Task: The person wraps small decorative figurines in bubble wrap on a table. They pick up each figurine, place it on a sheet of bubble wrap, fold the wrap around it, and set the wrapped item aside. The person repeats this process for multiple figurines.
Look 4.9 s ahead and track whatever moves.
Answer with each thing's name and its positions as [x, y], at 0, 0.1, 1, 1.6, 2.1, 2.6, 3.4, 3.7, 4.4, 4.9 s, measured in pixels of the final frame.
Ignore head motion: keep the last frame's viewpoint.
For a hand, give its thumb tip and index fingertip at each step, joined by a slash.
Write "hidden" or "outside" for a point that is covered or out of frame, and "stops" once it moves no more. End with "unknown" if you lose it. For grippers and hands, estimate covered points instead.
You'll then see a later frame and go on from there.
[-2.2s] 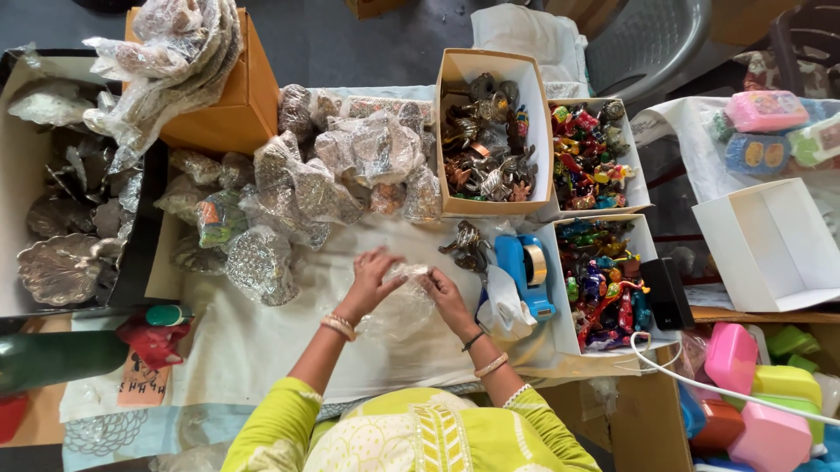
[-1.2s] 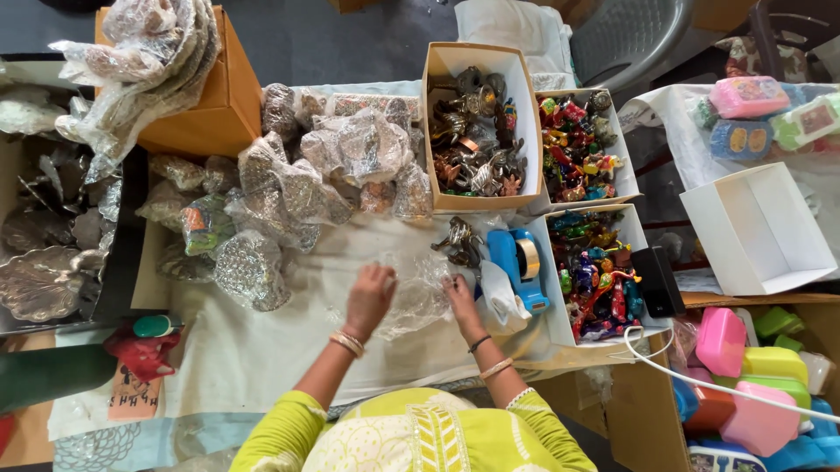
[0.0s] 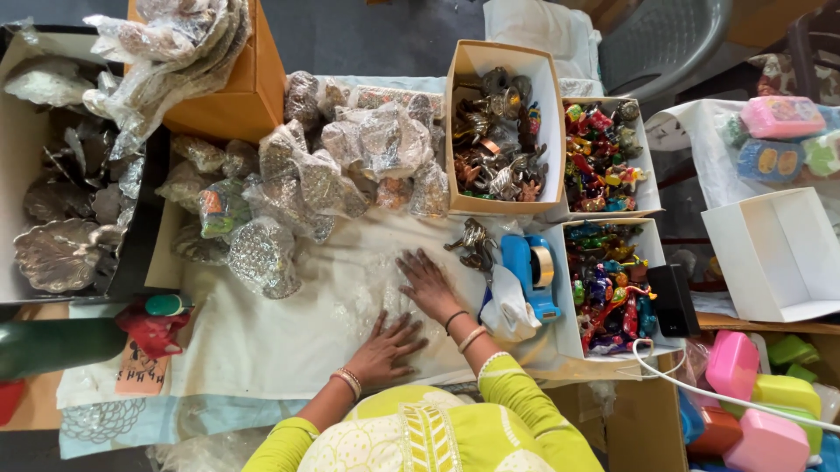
clear bubble wrap sheet: [400, 296] [398, 295] [398, 292] [394, 286] [412, 293] [410, 313] [403, 270] [410, 274] [413, 287] [409, 294]
left hand: [413, 369]/[427, 337] [409, 377]/[426, 344] [388, 363]/[397, 338] [390, 366]/[399, 334] [370, 332]/[376, 310] [368, 294]/[370, 289] [401, 321]/[410, 281] [411, 295]/[409, 280] [417, 298]/[421, 264] [374, 318]/[372, 288]
right hand: [399, 289]/[397, 261] [398, 285]/[397, 255] [379, 262]/[380, 257] [391, 256]/[392, 242] [438, 359]/[430, 319] [455, 288]/[454, 293] [459, 250]/[464, 240] [438, 290]/[457, 271] [464, 300]/[463, 289] [449, 305]/[448, 281]

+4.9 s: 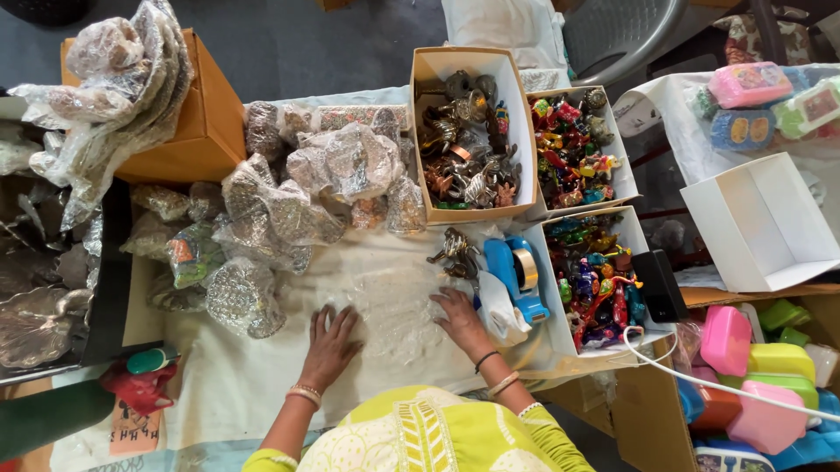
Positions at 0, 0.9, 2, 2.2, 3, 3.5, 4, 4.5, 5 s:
clear bubble wrap sheet: [394, 315] [399, 307] [391, 300] [391, 300] [391, 300] [391, 300] [391, 300] [390, 296] [388, 286]
striped metal animal figurine: [455, 253] [453, 251] [390, 314] [393, 310] [396, 291] [398, 301] [411, 305] [400, 304] [390, 295]
small white wiping cloth: [499, 308] [499, 308] [491, 297] [490, 300] [401, 325] [448, 312] [491, 314] stops
left hand: [362, 344]/[356, 313] [389, 323]/[390, 312] [369, 309]/[379, 297] [373, 306]/[383, 294] [374, 300]/[378, 285] [377, 303]/[382, 289] [395, 314]/[397, 296] [371, 317]/[367, 288] [360, 297]/[363, 280]
right hand: [436, 320]/[432, 296] [453, 262]/[470, 239] [493, 326]/[489, 307] [502, 307]/[495, 294] [423, 349]/[407, 339] [440, 311]/[437, 298] [422, 319]/[419, 303] [413, 310]/[407, 297] [401, 296]/[400, 289]

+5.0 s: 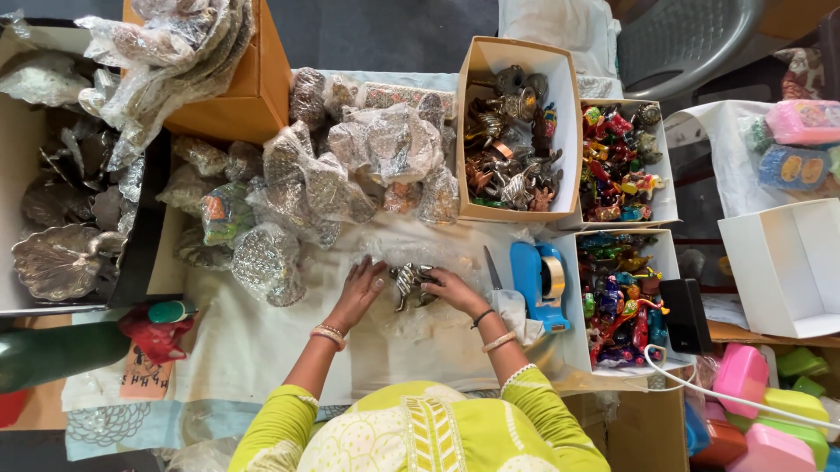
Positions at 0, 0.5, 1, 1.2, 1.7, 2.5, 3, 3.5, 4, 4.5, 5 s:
clear bubble wrap sheet: [412, 275] [409, 283] [411, 278] [412, 272] [417, 271] [423, 268] [422, 268] [433, 271] [421, 267] [417, 261] [417, 259]
striped metal animal figurine: [411, 285] [414, 278] [414, 278] [414, 278] [416, 277] [420, 277] [421, 277] [427, 280] [424, 279] stops
left hand: [382, 282]/[386, 266] [374, 312]/[357, 300] [383, 305]/[382, 298] [392, 311]/[383, 288] [412, 308]/[420, 299] [420, 312]/[429, 305] [417, 304]/[420, 283] [416, 303]/[419, 289] [417, 303]/[419, 286] [416, 303]/[424, 278] [417, 301]/[426, 275]
right hand: [422, 287]/[420, 279] [422, 329]/[426, 312] [433, 298]/[435, 288] [422, 285]/[427, 277] [424, 283]/[421, 267] [417, 289]/[424, 275] [424, 284]/[426, 273] [459, 300]/[475, 277] [433, 287]/[438, 279] [434, 279]/[436, 266] [429, 282]/[433, 281]

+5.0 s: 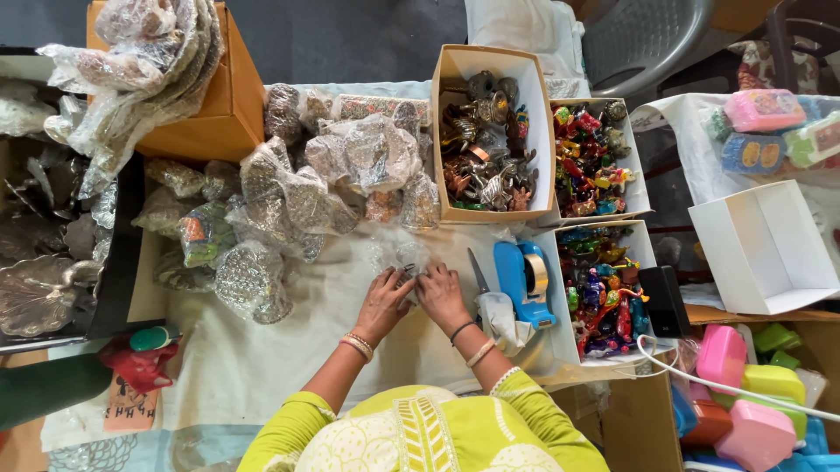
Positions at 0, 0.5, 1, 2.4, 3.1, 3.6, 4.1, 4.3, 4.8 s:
clear bubble wrap sheet: [403, 262] [404, 263] [402, 263] [408, 263] [405, 273] [410, 276] [403, 276] [410, 281] [411, 282]
left hand: [406, 305]/[412, 278] [405, 306]/[406, 279] [406, 303]/[411, 282] [407, 305]/[411, 280] [404, 305]/[406, 284] [404, 305]/[402, 272] [395, 262]/[378, 247] [398, 261]/[390, 251] [416, 313]/[412, 290]
right hand: [417, 285]/[420, 283] [426, 280]/[430, 270] [417, 284]/[419, 278] [420, 261]/[429, 240] [417, 298]/[413, 287] [404, 309]/[404, 290] [407, 308]/[399, 287] [406, 307]/[399, 287] [416, 312]/[410, 290]

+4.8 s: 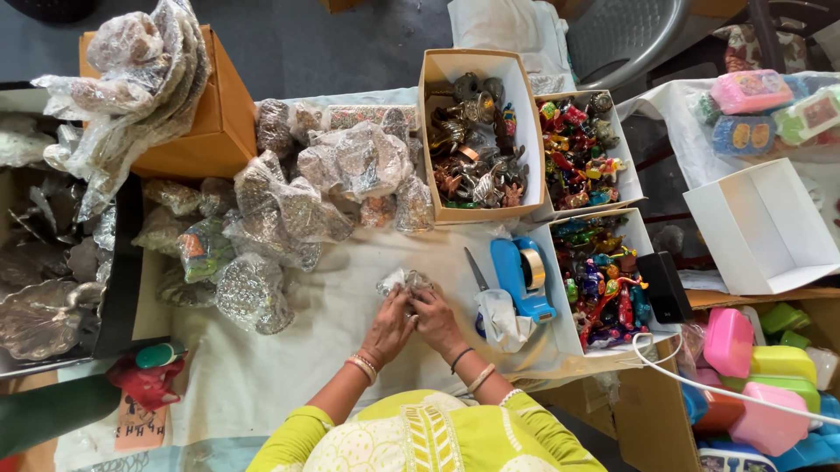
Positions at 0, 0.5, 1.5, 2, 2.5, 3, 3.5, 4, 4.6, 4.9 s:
left hand: [414, 316]/[408, 293] [395, 310]/[404, 296] [405, 274]/[409, 268] [410, 304]/[415, 289] [385, 296]/[393, 276] [387, 264]/[388, 261] [396, 266]/[396, 257] [389, 245]/[388, 248] [393, 261]/[388, 259] [413, 274]/[408, 267]
right hand: [414, 315]/[407, 294] [407, 287]/[400, 274] [415, 298]/[415, 291] [419, 299]/[413, 274] [416, 300]/[411, 280] [414, 302]/[410, 269] [415, 300]/[419, 266] [419, 295]/[405, 271] [416, 300]/[405, 266] [416, 296]/[413, 269]

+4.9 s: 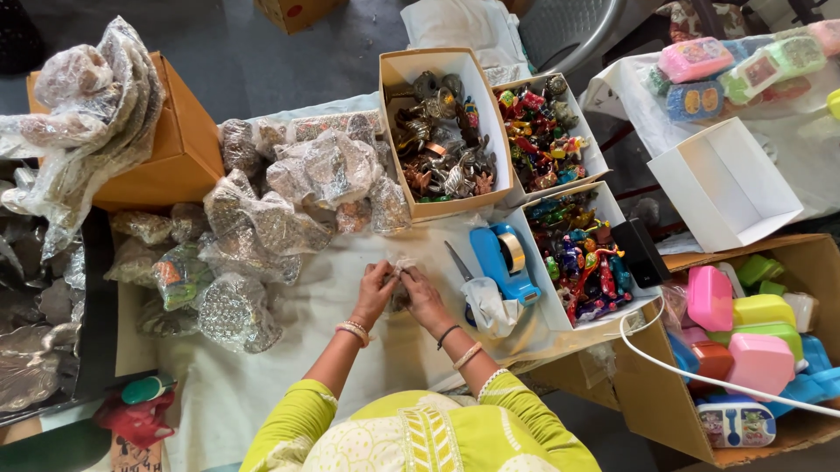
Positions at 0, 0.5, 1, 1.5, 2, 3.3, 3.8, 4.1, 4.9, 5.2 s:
left hand: [397, 278]/[392, 272] [402, 305]/[400, 300] [376, 328]/[377, 300] [384, 304]/[389, 298] [383, 302]/[390, 286] [385, 302]/[395, 295] [384, 306]/[395, 295] [382, 307]/[399, 287] [387, 305]/[399, 296] [379, 302]/[394, 289]
right hand: [403, 299]/[397, 273] [405, 299]/[405, 280] [398, 302]/[396, 291] [401, 299]/[399, 292] [401, 302]/[403, 291] [398, 294]/[391, 276] [401, 305]/[394, 283] [403, 308]/[399, 290] [403, 310]/[405, 287] [399, 304]/[395, 283]

